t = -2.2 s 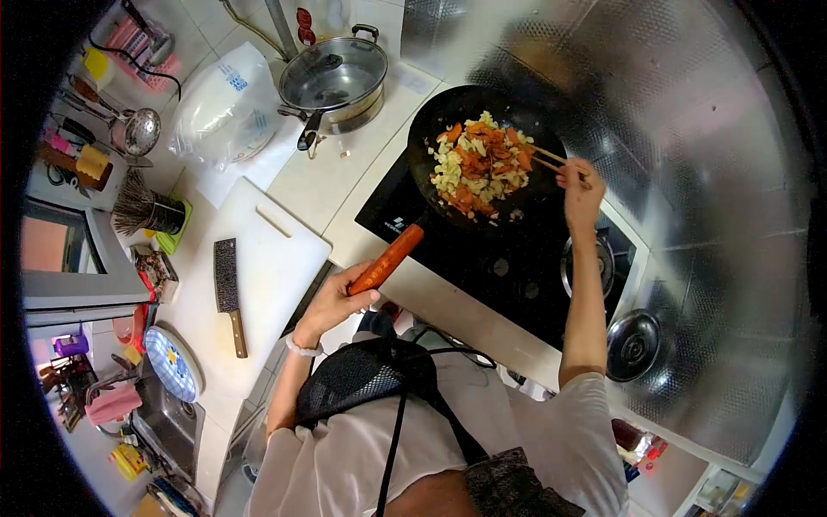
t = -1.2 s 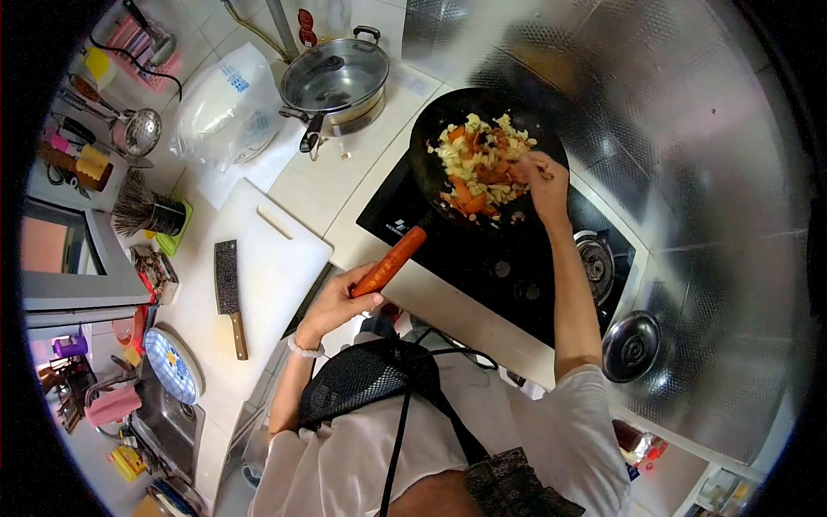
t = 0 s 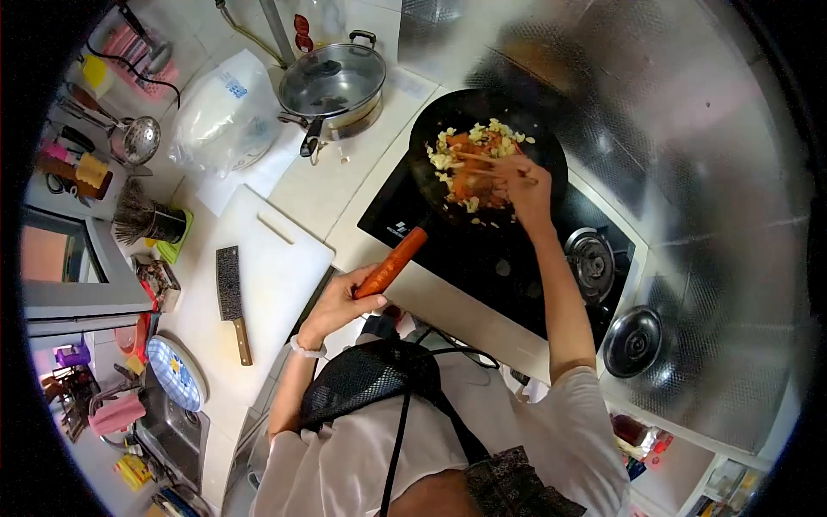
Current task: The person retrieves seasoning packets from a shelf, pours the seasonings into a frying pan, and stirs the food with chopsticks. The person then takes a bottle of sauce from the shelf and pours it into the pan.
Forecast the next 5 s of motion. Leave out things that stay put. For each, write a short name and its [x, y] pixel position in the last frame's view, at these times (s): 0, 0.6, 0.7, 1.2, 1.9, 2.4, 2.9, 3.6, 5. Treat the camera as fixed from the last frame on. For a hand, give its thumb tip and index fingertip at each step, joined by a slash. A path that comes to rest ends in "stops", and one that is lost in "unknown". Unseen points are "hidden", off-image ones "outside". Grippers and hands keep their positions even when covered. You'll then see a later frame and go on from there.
pair of wooden chopsticks: [486, 165] [505, 171] [505, 188] [545, 179] [555, 189] [561, 200] [552, 238] [607, 382] [592, 396]
yellow seasoning packet: hidden hidden hidden hidden hidden hidden hidden [668, 486] [659, 458]
left hand: [387, 301]/[384, 266] [365, 283]/[368, 256] [365, 281]/[368, 255] [361, 275]/[367, 253] [351, 273]/[364, 254] [341, 264]/[355, 252] [324, 242]/[331, 217] [585, 380]/[595, 388] [570, 407]/[574, 404]
right hand: [507, 161]/[500, 163] [533, 162]/[526, 166] [529, 176]/[522, 180] [566, 181]/[560, 182] [578, 191]/[572, 191] [591, 216]/[583, 211] [549, 243]/[549, 241] [560, 429]/[574, 426] [648, 458]/[649, 456]

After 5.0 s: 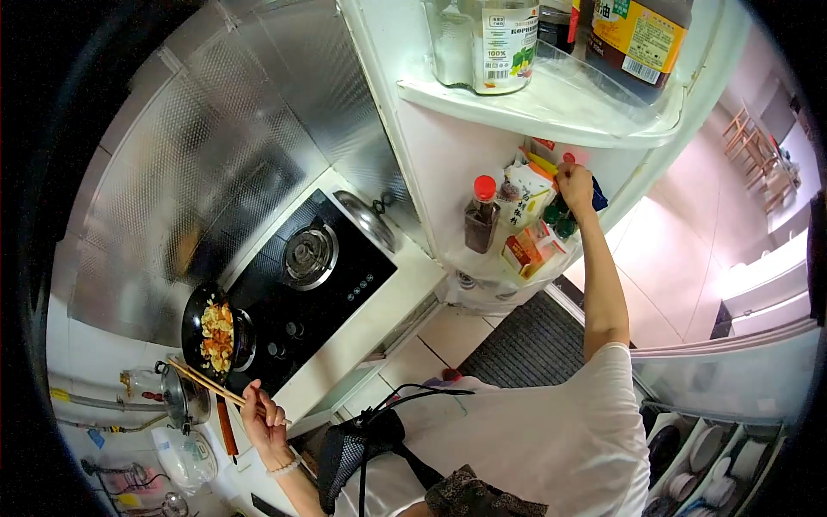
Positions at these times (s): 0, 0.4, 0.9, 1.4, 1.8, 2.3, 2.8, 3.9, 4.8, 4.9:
pair of wooden chopsticks: [213, 385] [217, 381] [223, 385] [233, 386] [234, 393] [282, 322] [245, 359] [292, 381] [254, 343] [260, 339]
yellow seasoning packet: [544, 164] [558, 160] [572, 164] [579, 182] [551, 222] [334, 384] [250, 447] [239, 429] [244, 420] [244, 416]
left hand: [247, 391]/[256, 382] [249, 387]/[260, 379] [259, 391]/[270, 384] [271, 394]/[287, 388] [279, 401]/[296, 399] [322, 370]/[316, 352] [277, 401]/[282, 403] [278, 397]/[273, 397] [274, 374]/[274, 381] [275, 371]/[275, 378]
right hand: [563, 174]/[562, 171] [581, 161]/[578, 162] [599, 163]/[594, 164] [619, 177]/[613, 179] [607, 198]/[600, 198] [403, 299]/[400, 301] [286, 378]/[268, 366] [266, 385]/[268, 382] [253, 374]/[261, 369] [254, 371]/[263, 368]

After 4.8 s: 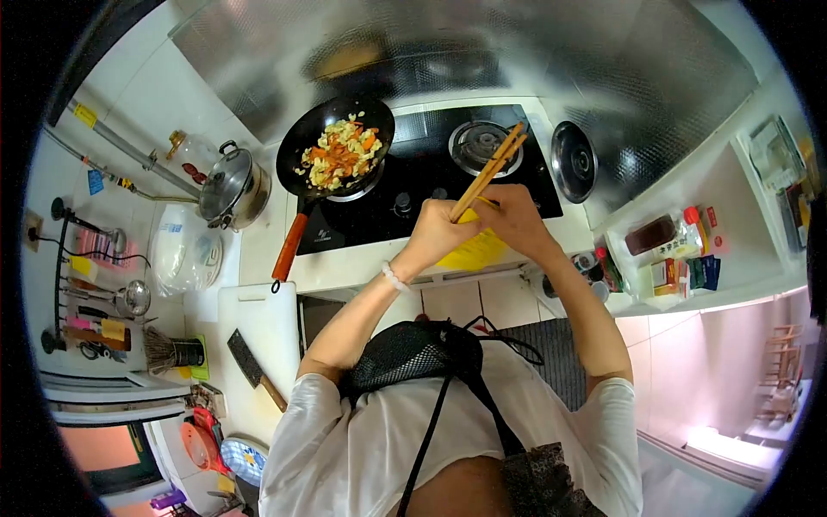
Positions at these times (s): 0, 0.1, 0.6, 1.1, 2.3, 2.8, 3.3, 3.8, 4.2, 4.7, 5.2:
pair of wooden chopsticks: [485, 178] [494, 179] [508, 195] [516, 188] [301, 80] [266, 94] [287, 92] [317, 78] [300, 72] [300, 68] [306, 69]
yellow seasoning packet: [473, 246] [476, 242] hidden hidden [334, 150] [315, 124] [316, 100] [303, 93] [313, 89] [308, 85] [302, 94]
left hand: [480, 222]/[468, 228] [482, 220]/[471, 227] [479, 215]/[476, 220] [483, 209]/[477, 216] [327, 120]/[332, 133] [284, 112]/[294, 133] [305, 115]/[296, 111] [311, 112]/[300, 103] [294, 104]/[286, 103] [292, 98]/[285, 103] [298, 96]/[290, 101]
right hand: [474, 205]/[478, 208] [474, 204]/[480, 208] [477, 193]/[487, 205] [485, 178]/[491, 189] [356, 140]/[361, 119] [331, 108]/[334, 115] [325, 85]/[334, 86] [310, 87]/[313, 96] [308, 76]/[327, 92] [320, 92]/[319, 77] [302, 94]/[302, 92]

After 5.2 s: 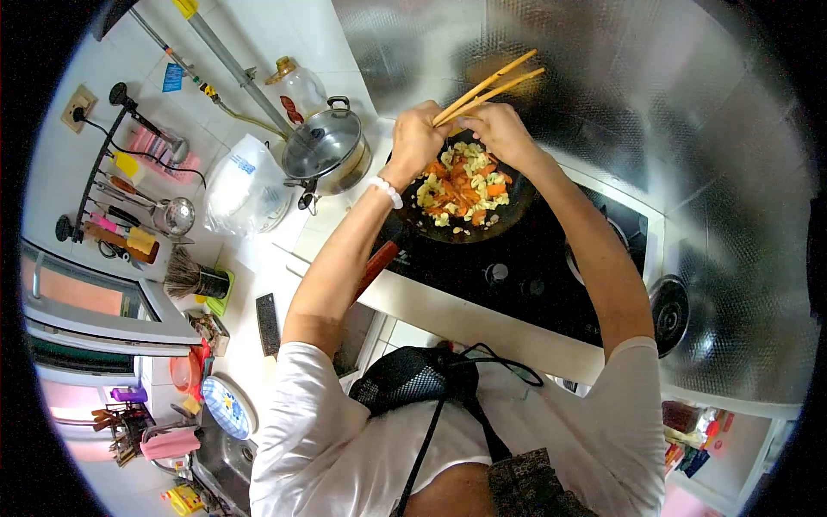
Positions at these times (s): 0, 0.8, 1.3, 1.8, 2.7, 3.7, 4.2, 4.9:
pair of wooden chopsticks: [481, 94] [450, 90] [435, 94] [431, 96] [453, 102] [435, 102] [323, 163] [266, 261]
yellow seasoning packet: [461, 121] [448, 136] [430, 137] [429, 140] [449, 148] [456, 146] [462, 125] [463, 123]
left hand: [456, 123]/[443, 123] [440, 136]/[434, 133] [423, 139]/[420, 136] [419, 140]/[415, 138] [442, 145]/[441, 143] [439, 147]/[432, 145] [347, 205]/[350, 198] [292, 284]/[297, 277]
right hand: [462, 122]/[461, 117] [466, 129]/[470, 130] [445, 140]/[442, 133] [449, 134]/[452, 136] [467, 143]/[472, 146] [472, 149]/[476, 152] [481, 136]/[482, 133] [479, 136]/[484, 140]

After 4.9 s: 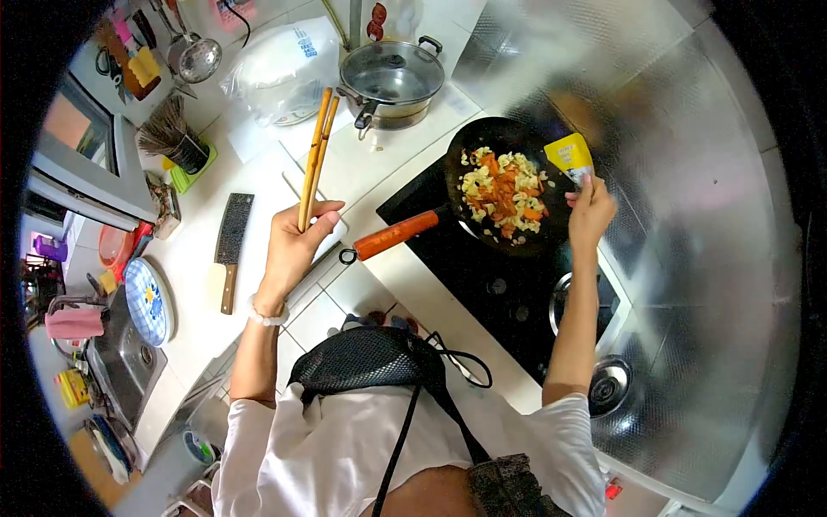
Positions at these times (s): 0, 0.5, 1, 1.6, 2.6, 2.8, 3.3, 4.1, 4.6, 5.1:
pair of wooden chopsticks: [314, 168] [329, 165] [295, 187] [288, 201] [265, 344] [258, 406] [225, 462] outside outside outside
yellow seasoning packet: [570, 156] [554, 160] [541, 166] [541, 159] [602, 202] [573, 205] [560, 225] [171, 513] [171, 480] [175, 462]
left hand: [336, 213]/[342, 207] [345, 217]/[350, 210] [323, 225]/[330, 224] [306, 241]/[312, 241] [298, 375]/[303, 367] [291, 425]/[295, 418] [257, 475]/[259, 466] outside outside outside
right hand: [579, 177]/[574, 181] [568, 175]/[565, 182] [559, 180]/[555, 188] [561, 174]/[559, 179] [598, 230]/[597, 224] [584, 222]/[580, 228] [572, 246]/[563, 240] [176, 508]/[160, 512] [174, 480]/[167, 476] [179, 464]/[180, 462]

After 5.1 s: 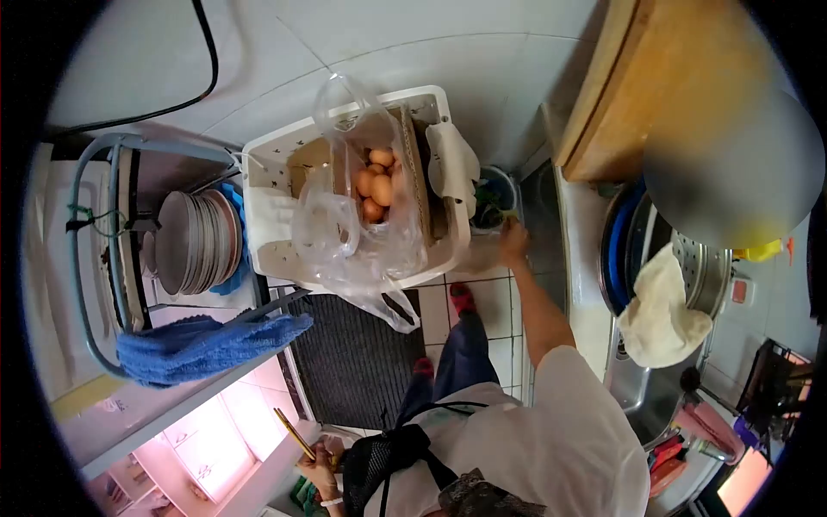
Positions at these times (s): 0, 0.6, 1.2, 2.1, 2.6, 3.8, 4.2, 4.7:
pair of wooden chopsticks: [298, 438] [305, 475] outside outside outside outside outside outside
left hand: [319, 443]/[323, 441] [321, 475]/[331, 474] outside outside outside outside stops
right hand: [501, 225]/[502, 223] [455, 337]/[461, 338] outside/[317, 514] outside outside outside outside outside

